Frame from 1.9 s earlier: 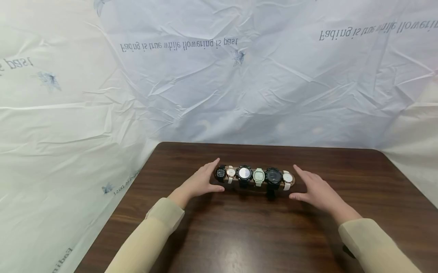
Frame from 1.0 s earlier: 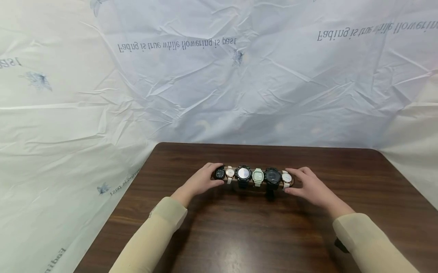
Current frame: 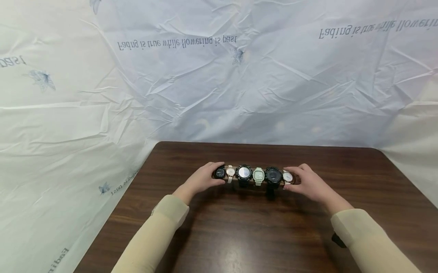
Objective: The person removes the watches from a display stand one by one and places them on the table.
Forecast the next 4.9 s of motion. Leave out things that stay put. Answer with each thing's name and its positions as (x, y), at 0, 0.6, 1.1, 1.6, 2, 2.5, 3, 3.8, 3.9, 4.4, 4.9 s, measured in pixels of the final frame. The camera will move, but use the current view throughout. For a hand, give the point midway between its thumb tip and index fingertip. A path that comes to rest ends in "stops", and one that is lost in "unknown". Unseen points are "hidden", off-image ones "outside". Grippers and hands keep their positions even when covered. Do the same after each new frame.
white round-faced analog watch: (287, 177) (288, 177) (294, 180) (299, 184) (297, 193) (299, 199) (298, 203) (299, 207) (299, 208) stops
right hand: (287, 180) (286, 180) (292, 182) (298, 185) (299, 194) (302, 200) (305, 204) (307, 208) stops

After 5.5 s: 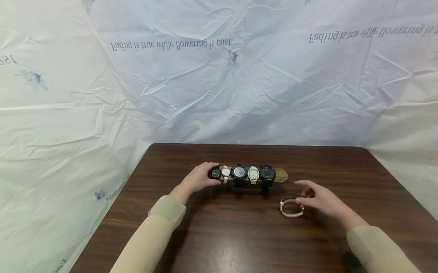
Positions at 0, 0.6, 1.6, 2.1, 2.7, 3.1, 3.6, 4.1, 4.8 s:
large black sports watch with dark face: (268, 175) (268, 175) (267, 175) (269, 176) (278, 177) (280, 177) (282, 177) (288, 180) (292, 190)
right hand: (298, 192) (281, 177) (269, 175) (269, 176) (280, 177) (280, 176) (280, 177) (289, 180) (297, 191)

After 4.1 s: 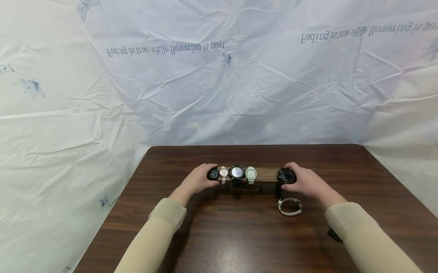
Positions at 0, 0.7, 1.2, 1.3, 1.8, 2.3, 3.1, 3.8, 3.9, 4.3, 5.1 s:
large black sports watch with dark face: (285, 178) (289, 189) (282, 200) (280, 200) (266, 203) (263, 205) (262, 212) (257, 210) stops
right hand: (286, 178) (294, 189) (287, 198) (285, 199) (272, 201) (268, 204) (270, 211) (264, 196) (263, 192) (263, 185) (256, 176)

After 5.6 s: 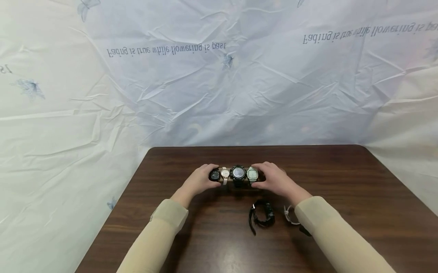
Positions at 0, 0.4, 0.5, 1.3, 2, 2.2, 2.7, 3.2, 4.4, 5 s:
pale green digital watch: (253, 175) (253, 175) (253, 175) (262, 175) (273, 175) (276, 174) (280, 174) (285, 174) (289, 183) (272, 183)
right hand: (254, 177) (253, 176) (253, 176) (263, 177) (274, 177) (277, 176) (281, 176) (287, 178) (290, 187) (272, 187)

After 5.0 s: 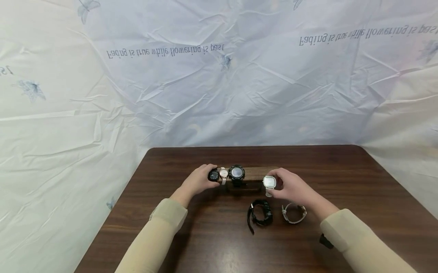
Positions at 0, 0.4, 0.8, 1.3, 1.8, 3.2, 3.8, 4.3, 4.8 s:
pale green digital watch: (270, 183) (257, 187) (244, 194) (234, 201) (230, 204) (230, 211) (228, 214) stops
right hand: (269, 186) (256, 191) (243, 196) (233, 203) (229, 206) (239, 213) (239, 216) (238, 212) (245, 195)

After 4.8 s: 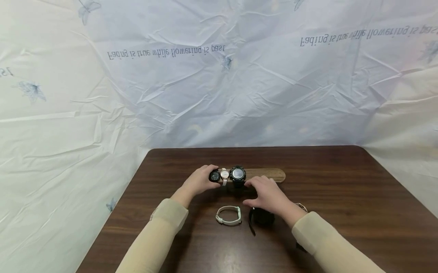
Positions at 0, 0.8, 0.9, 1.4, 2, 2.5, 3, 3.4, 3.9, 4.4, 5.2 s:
small black digital watch: (214, 177) (214, 177) (214, 177) (214, 177) (214, 177) (215, 176) (215, 176) (215, 176) (211, 175) (204, 183) (203, 198)
left hand: (220, 177) (220, 177) (220, 177) (220, 177) (220, 178) (221, 178) (221, 178) (220, 178) (214, 178) (207, 186) (206, 201)
right hand: (246, 196) (263, 180) (263, 179) stops

